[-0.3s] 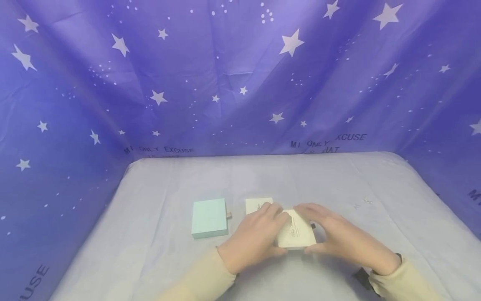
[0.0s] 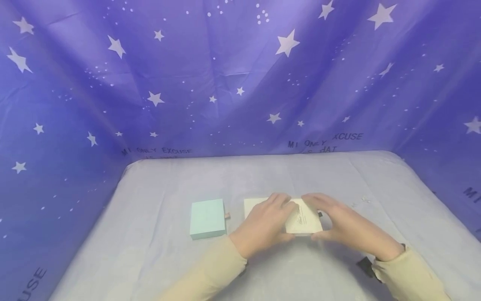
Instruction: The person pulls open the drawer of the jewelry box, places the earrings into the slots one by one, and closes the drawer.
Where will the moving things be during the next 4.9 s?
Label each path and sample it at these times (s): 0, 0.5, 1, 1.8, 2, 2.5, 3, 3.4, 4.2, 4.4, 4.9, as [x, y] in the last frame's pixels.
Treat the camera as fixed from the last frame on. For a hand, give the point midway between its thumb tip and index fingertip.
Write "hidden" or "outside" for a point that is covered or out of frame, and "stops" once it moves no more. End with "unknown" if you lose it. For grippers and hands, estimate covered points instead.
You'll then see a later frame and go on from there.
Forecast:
cream drawer jewelry box: [303, 216] [308, 209] stops
cream drawer jewelry box: [256, 208] [256, 208] [256, 208] [256, 208] [256, 208] [256, 208] [259, 212] [259, 213] [261, 224] [262, 229] [266, 243]
left hand: [302, 224] [311, 215] [311, 215] [306, 210] [297, 207] [275, 210] [265, 214] [265, 214] [267, 225] [268, 231] [271, 247]
right hand: [313, 219] [321, 210] [320, 210] [313, 206] [305, 206] [288, 207] [275, 212] [274, 214] [279, 223] [278, 229] [281, 245]

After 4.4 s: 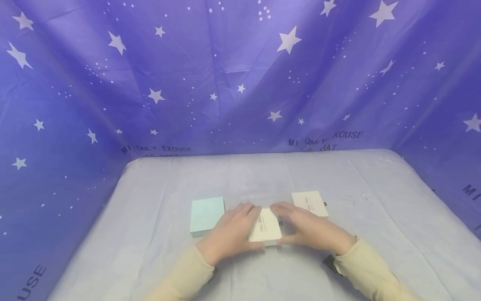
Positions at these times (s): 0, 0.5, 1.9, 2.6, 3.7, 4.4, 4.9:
cream drawer jewelry box: [265, 226] [269, 240] stops
left hand: [269, 228] [272, 245] [271, 247] stops
right hand: [279, 226] [282, 242] [287, 242] [302, 243] [316, 243] [322, 226] [337, 212]

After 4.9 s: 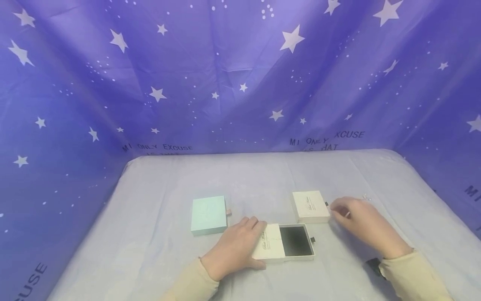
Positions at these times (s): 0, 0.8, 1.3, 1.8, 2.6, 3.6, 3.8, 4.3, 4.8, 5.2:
small silver earring: [365, 197] hidden hidden [361, 197] [361, 196] [361, 185] [358, 188] [352, 194] [341, 201] [328, 208]
right hand: [338, 212] [364, 198] [368, 201] [369, 202] [369, 199] [369, 188] [367, 191] [360, 196] [349, 204] [336, 211]

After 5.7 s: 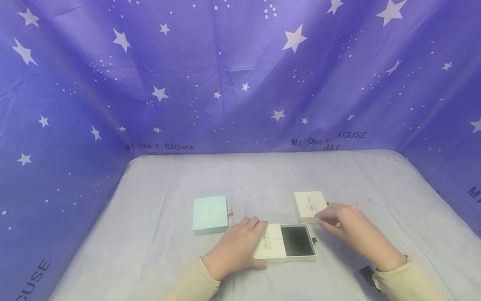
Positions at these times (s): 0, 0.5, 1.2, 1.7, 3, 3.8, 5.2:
small silver earring: [316, 219] [307, 226] [298, 236] [294, 238] stops
right hand: [324, 222] [312, 228] [303, 242] [301, 242] [297, 238] [300, 237] [354, 205]

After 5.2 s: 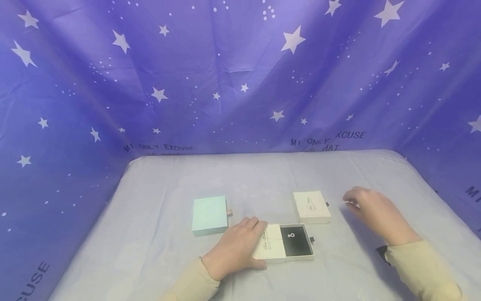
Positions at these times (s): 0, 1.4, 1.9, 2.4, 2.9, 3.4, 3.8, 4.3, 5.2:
right hand: [353, 205] [365, 206] [365, 205] [363, 204] [360, 205] [362, 203] [367, 201] [371, 201] [370, 206]

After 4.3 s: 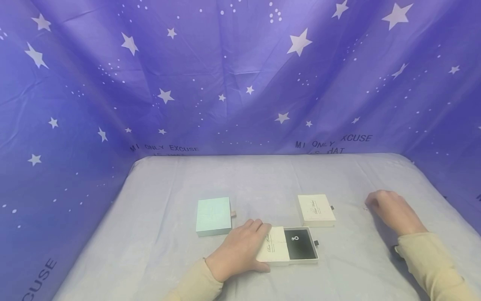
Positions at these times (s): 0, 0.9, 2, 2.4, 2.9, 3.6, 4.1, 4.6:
small silver earring: [367, 206] [367, 207] [360, 209] [357, 210] [345, 211] [327, 223] [314, 238] [302, 243]
right hand: [377, 205] [376, 210] [370, 214] [366, 211] [354, 215] [334, 227] [322, 240] [311, 250]

